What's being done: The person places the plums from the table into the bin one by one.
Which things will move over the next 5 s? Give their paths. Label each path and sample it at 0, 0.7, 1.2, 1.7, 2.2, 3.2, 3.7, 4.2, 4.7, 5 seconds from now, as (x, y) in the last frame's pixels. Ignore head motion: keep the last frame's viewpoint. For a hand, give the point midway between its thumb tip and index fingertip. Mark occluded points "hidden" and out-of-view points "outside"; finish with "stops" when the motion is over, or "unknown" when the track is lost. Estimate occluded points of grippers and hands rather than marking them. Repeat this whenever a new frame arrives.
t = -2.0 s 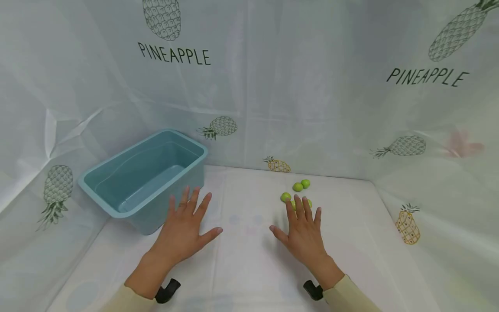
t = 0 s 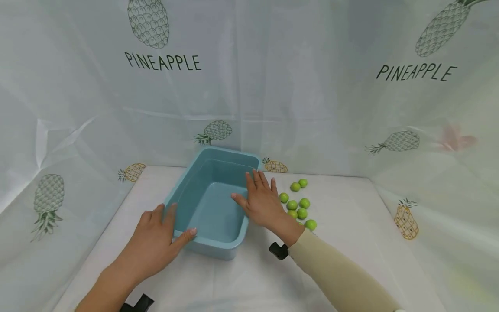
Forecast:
blue plastic bin: (214, 203) (224, 207) (236, 217) stops
green plum: (310, 225) (310, 225) (310, 225) (310, 225) (310, 225) (310, 223) (311, 200) (273, 177) (237, 199) (235, 203)
left hand: (180, 219) (200, 188) (205, 198) (204, 192) (204, 192) unknown
right hand: (240, 184) (257, 186) (270, 197) (271, 196) (316, 209) (317, 228) (320, 204) (280, 179) (242, 202) (239, 206)

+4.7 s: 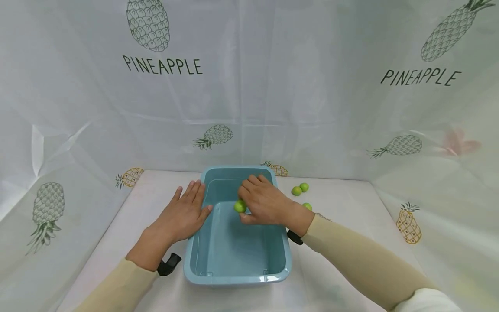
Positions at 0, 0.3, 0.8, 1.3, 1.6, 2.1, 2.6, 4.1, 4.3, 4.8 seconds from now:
green plum: (240, 206) (238, 210) (236, 209) (235, 230) stops
green plum: (300, 233) (300, 233) (300, 233) (300, 233) (300, 233) (300, 233) (299, 232) (306, 211) (301, 199) (256, 194)
right hand: (245, 209) (242, 213) (240, 212) (240, 208) (265, 193) (306, 218) (306, 235) (311, 216) (306, 203) (259, 196)

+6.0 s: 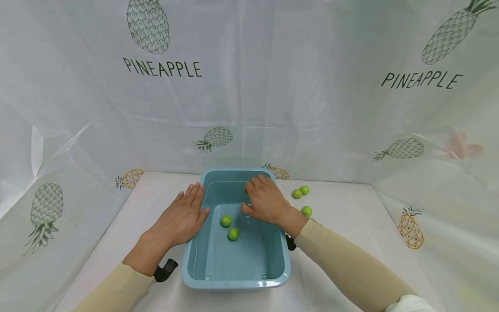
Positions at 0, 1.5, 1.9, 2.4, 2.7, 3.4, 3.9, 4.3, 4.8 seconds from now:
green plum: hidden (304, 222) (304, 223) (312, 211) (312, 208) (302, 195) (272, 180) (248, 188) (239, 196)
right hand: (249, 200) (311, 223) (310, 223) (321, 216) (320, 212) (309, 199) (279, 183) (254, 191) (244, 198)

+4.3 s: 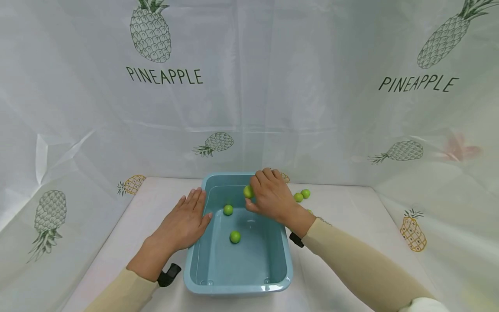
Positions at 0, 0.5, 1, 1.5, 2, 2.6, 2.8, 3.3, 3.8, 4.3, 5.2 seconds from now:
green plum: (249, 192) (240, 199) (233, 218) stops
green plum: (307, 215) (307, 215) (307, 215) (307, 215) (307, 215) (307, 215) (307, 215) (306, 214) (311, 204) (310, 197) (283, 181)
right hand: (255, 195) (245, 202) (245, 203) (266, 190) (304, 197) (313, 213) (314, 215) (315, 217) (318, 209) (317, 201) (290, 183)

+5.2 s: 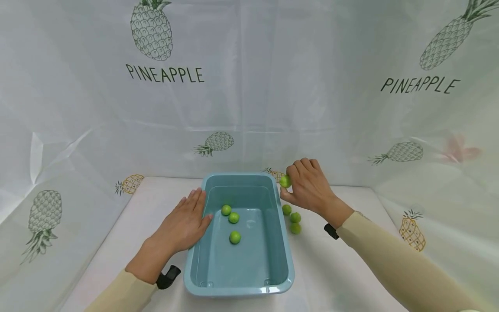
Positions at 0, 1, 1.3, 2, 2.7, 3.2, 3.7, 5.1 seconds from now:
green plum: (285, 181) (246, 205) (247, 205) (258, 228) stops
green plum: (296, 228) (296, 228) (296, 228) (296, 228) (295, 229) (295, 229) (296, 228) (265, 193)
right hand: (292, 183) (251, 209) (251, 209) (273, 197) (303, 232) (303, 235) (303, 233) (273, 197)

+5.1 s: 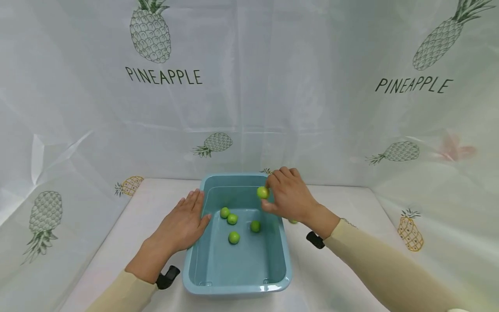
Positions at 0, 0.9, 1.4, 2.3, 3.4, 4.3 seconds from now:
green plum: (263, 192) (243, 213) (240, 227) stops
green plum: (293, 220) (293, 220) (293, 220) (293, 220) (301, 216) (301, 206)
right hand: (271, 196) (250, 206) (257, 196) (302, 218) (307, 222) (307, 211)

